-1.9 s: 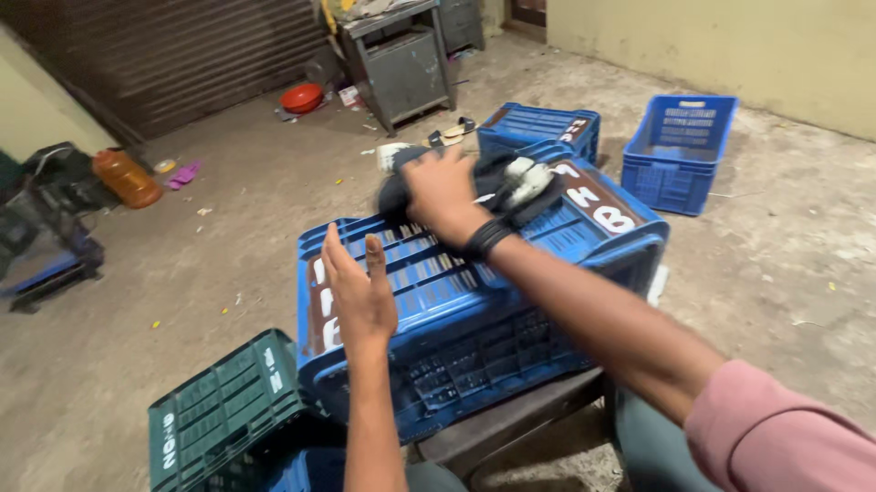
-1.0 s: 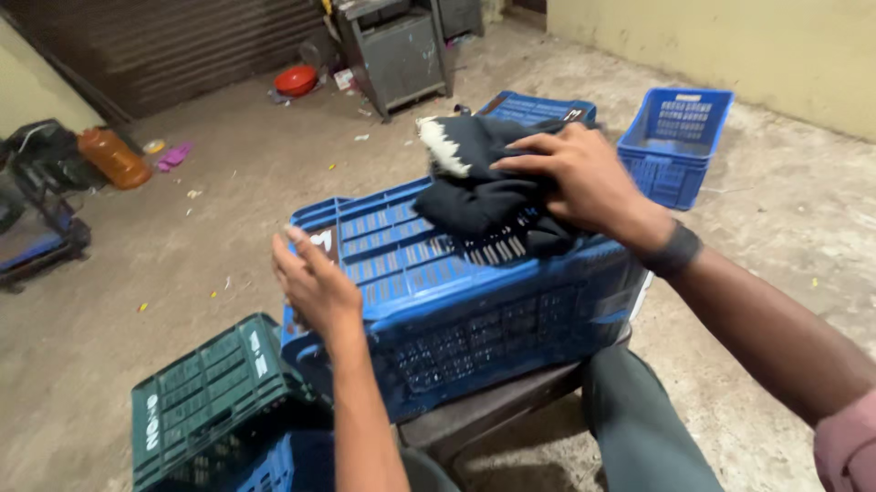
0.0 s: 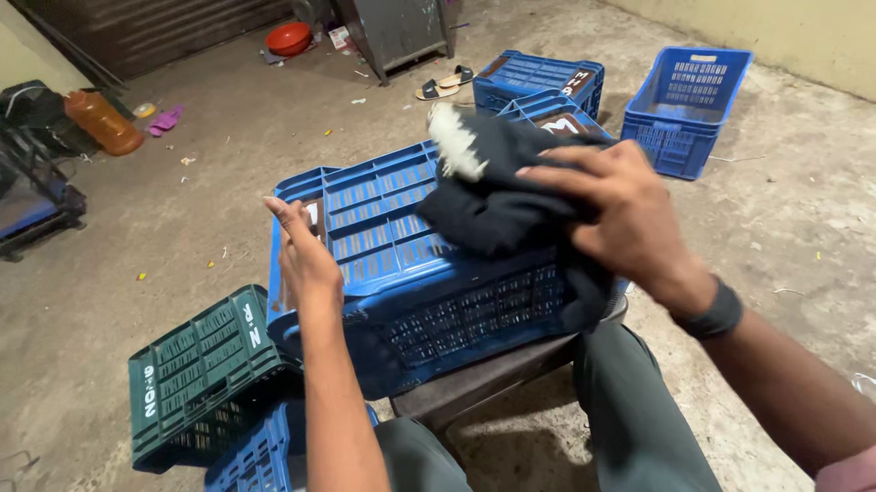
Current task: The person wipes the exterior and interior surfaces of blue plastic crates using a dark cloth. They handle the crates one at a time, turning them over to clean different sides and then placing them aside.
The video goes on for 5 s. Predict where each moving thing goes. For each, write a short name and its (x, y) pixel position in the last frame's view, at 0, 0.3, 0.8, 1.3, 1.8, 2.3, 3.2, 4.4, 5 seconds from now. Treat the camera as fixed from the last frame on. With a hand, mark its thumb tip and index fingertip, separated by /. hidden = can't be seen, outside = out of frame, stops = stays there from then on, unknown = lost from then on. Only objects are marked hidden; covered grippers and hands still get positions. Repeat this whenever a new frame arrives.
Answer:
dark cloth with white trim: (513, 191) (540, 146) (382, 201) (483, 164) (413, 202) (458, 188) (325, 191) (323, 240) (326, 212)
blue plastic crate marked MHB: (445, 267) (452, 267) (480, 258) (446, 261) (463, 255) (456, 258) (474, 244) (482, 242) (464, 236)
left hand: (267, 202)/(295, 200) (285, 199)/(313, 199) (291, 202)/(271, 196) (371, 232)/(352, 201) (339, 235)/(345, 217) (298, 201)/(320, 198) (181, 248)/(232, 221) (210, 224)/(262, 198) (173, 253)/(223, 210)
right hand: (577, 214)/(524, 174) (548, 173)/(527, 129) (386, 243)/(342, 199) (512, 187)/(493, 130) (449, 252)/(401, 210) (478, 210)/(457, 149) (298, 181)/(265, 155) (381, 273)/(312, 245) (291, 228)/(266, 214)

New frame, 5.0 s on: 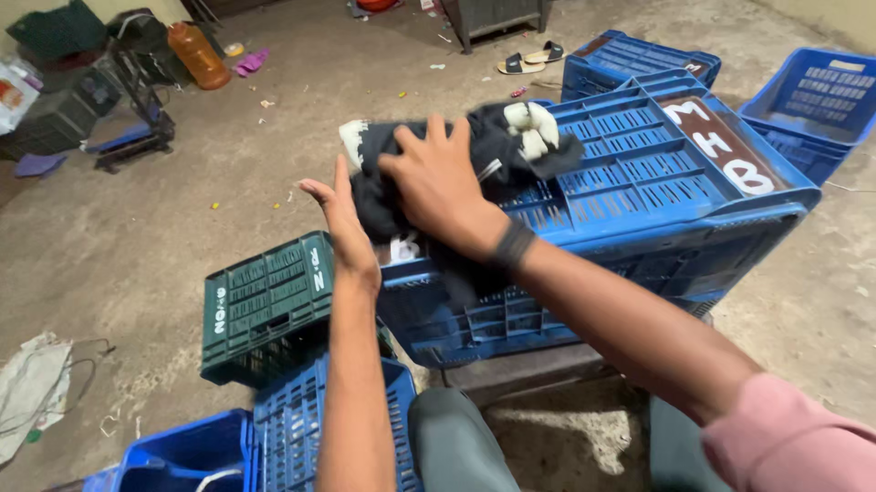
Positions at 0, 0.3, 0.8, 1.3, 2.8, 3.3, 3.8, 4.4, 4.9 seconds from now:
dark cloth with white trim: (445, 175) (434, 164) (443, 175) (441, 158) (393, 188) (642, 170) (429, 206) (723, 158) (679, 135)
blue plastic crate marked MHB: (582, 225) (575, 231) (580, 222) (571, 241) (560, 234) (542, 248) (572, 229) (543, 245) (545, 221)
left hand: (306, 188)/(344, 156) (306, 189)/(330, 161) (313, 189)/(318, 168) (355, 176)/(352, 169) (309, 204)/(317, 197) (321, 188)/(322, 195) (340, 182)/(344, 181) (384, 204)/(370, 209) (617, 202)/(565, 170)
right hand: (408, 186)/(389, 166) (420, 190)/(402, 171) (404, 187)/(392, 174) (468, 182)/(431, 145) (450, 230)/(396, 204) (718, 206)/(668, 149) (453, 250)/(413, 206) (781, 179)/(748, 130) (701, 110)/(695, 74)

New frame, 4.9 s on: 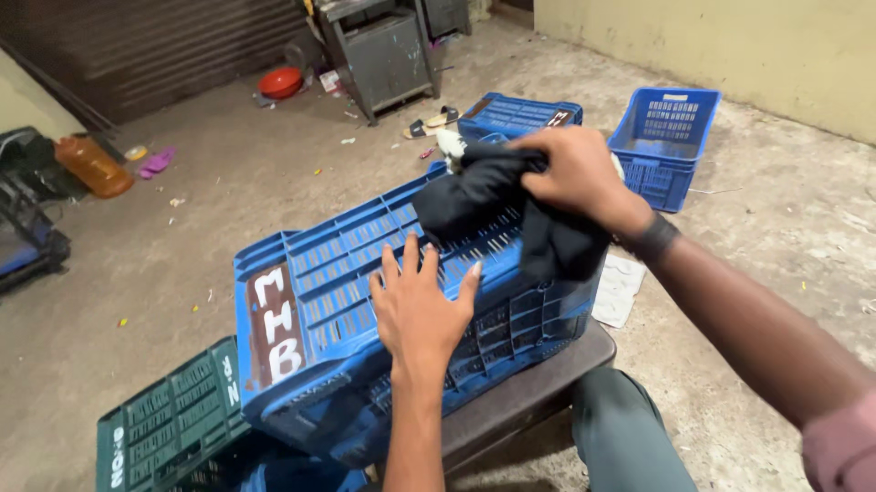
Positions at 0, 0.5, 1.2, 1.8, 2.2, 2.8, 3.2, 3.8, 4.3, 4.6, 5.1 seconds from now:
dark cloth with white trim: (517, 198) (503, 190) (486, 185) (513, 233) (385, 274) (440, 235) (345, 289) (272, 283) (422, 291) (418, 233) (281, 308)
blue plastic crate marked MHB: (418, 301) (414, 304) (415, 322) (416, 343) (426, 322) (422, 326) (432, 318) (434, 318) (417, 323) (424, 323) (437, 321)
left hand: (476, 270)/(427, 247) (492, 289)/(422, 251) (507, 313)/(433, 253) (330, 321)/(287, 285) (275, 315)/(253, 289) (269, 289)/(262, 272) (222, 306)/(235, 281) (175, 317)/(161, 301) (143, 340)/(153, 309) (154, 334)/(170, 302) (158, 350)/(148, 311)
right hand: (528, 175)/(515, 146) (553, 206)/(521, 169) (511, 194)/(487, 157) (542, 252)/(530, 196) (400, 320)/(361, 264) (436, 256)/(417, 210) (351, 286)/(312, 253) (272, 316)/(227, 303) (490, 295)/(423, 274) (431, 218)/(408, 186) (321, 329)/(270, 337)

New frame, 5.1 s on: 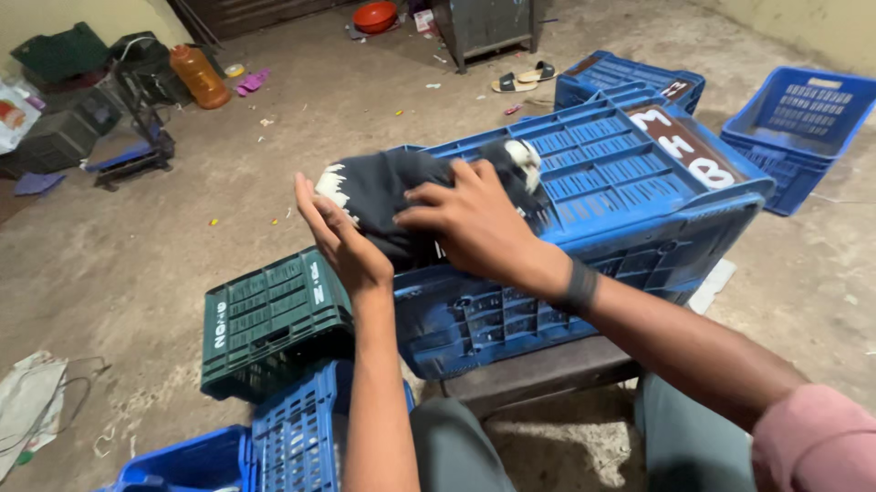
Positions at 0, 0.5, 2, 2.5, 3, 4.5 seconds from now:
dark cloth with white trim: (418, 198) (618, 148) (492, 209) (594, 144) (471, 165) (560, 180)
blue plastic crate marked MHB: (561, 239) (541, 242) (573, 239) (540, 257) (565, 242) (548, 251)
left hand: (322, 208)/(303, 179) (318, 196)/(326, 171) (348, 188)/(345, 178) (441, 192)/(406, 174) (410, 176)/(382, 188) (397, 167)/(360, 167)
right hand: (448, 226)/(405, 222) (683, 176)/(655, 133) (538, 237)/(498, 228) (629, 147)/(615, 105) (452, 195)/(429, 171) (618, 208)/(577, 162)

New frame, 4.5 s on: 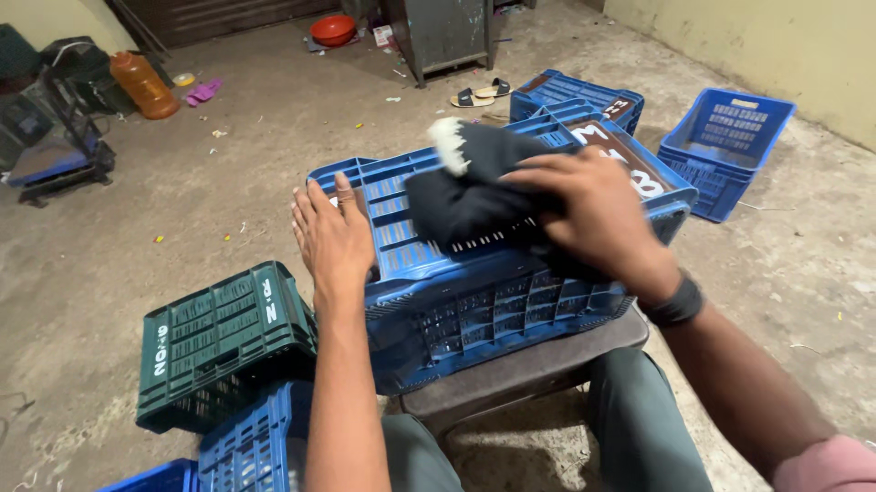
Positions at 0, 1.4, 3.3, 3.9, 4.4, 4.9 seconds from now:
dark cloth with white trim: (495, 191) (758, 261) (654, 161) (657, 203) (660, 151) outside
blue plastic crate marked MHB: (493, 260) (494, 257) (426, 305) (479, 314) (475, 292) (464, 209)
left hand: (343, 179)/(307, 180) (352, 179)/(314, 178) (481, 202)/(451, 187) (428, 471)/(412, 464) (468, 406)/(463, 396) (473, 315)/(467, 312)
right hand: (550, 218)/(509, 175) (789, 282)/(807, 251) (773, 272)/(787, 248) (622, 213)/(617, 194) (673, 153)/(675, 133) outside

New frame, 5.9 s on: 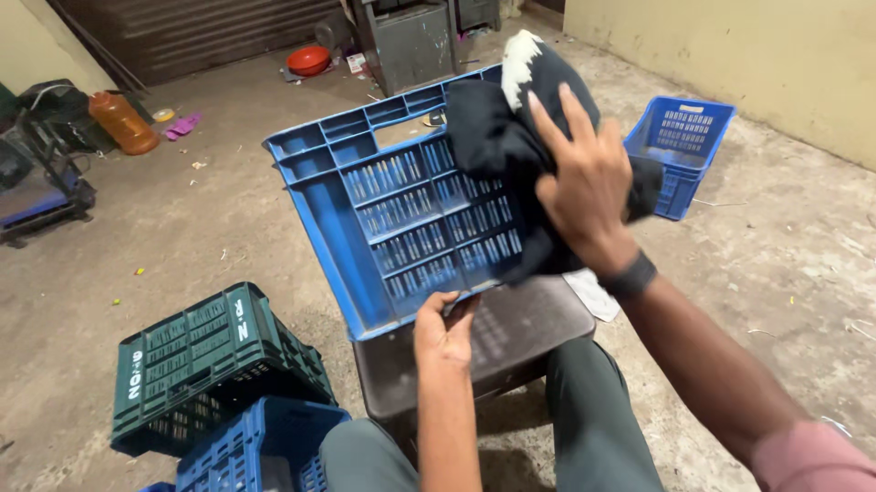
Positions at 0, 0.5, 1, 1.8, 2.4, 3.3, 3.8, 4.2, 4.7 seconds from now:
dark cloth with white trim: (537, 150) (562, 271) (514, 151) (528, 244) (458, 128) (498, 132) (525, 259) (496, 160) (506, 288)
blue plastic crate marked MHB: (424, 205) (425, 218) (419, 222) (404, 222) (407, 244) (424, 252) (406, 238) (410, 250) (418, 236)
left hand: (451, 294)/(450, 290) (451, 312)/(449, 311) (458, 311)/(455, 309) (443, 320)/(442, 320) (445, 326)/(441, 321) (444, 336)/(441, 332) (440, 338)/(439, 337) (442, 341)/(441, 341) (430, 331)/(436, 325)
right hand: (558, 175)/(532, 101) (578, 324)/(546, 259) (540, 182)/(520, 103) (558, 218)/(548, 158) (488, 180)/(450, 101) (532, 177)/(514, 122) (555, 284)/(544, 238) (524, 207)/(507, 157) (513, 299)/(502, 272)

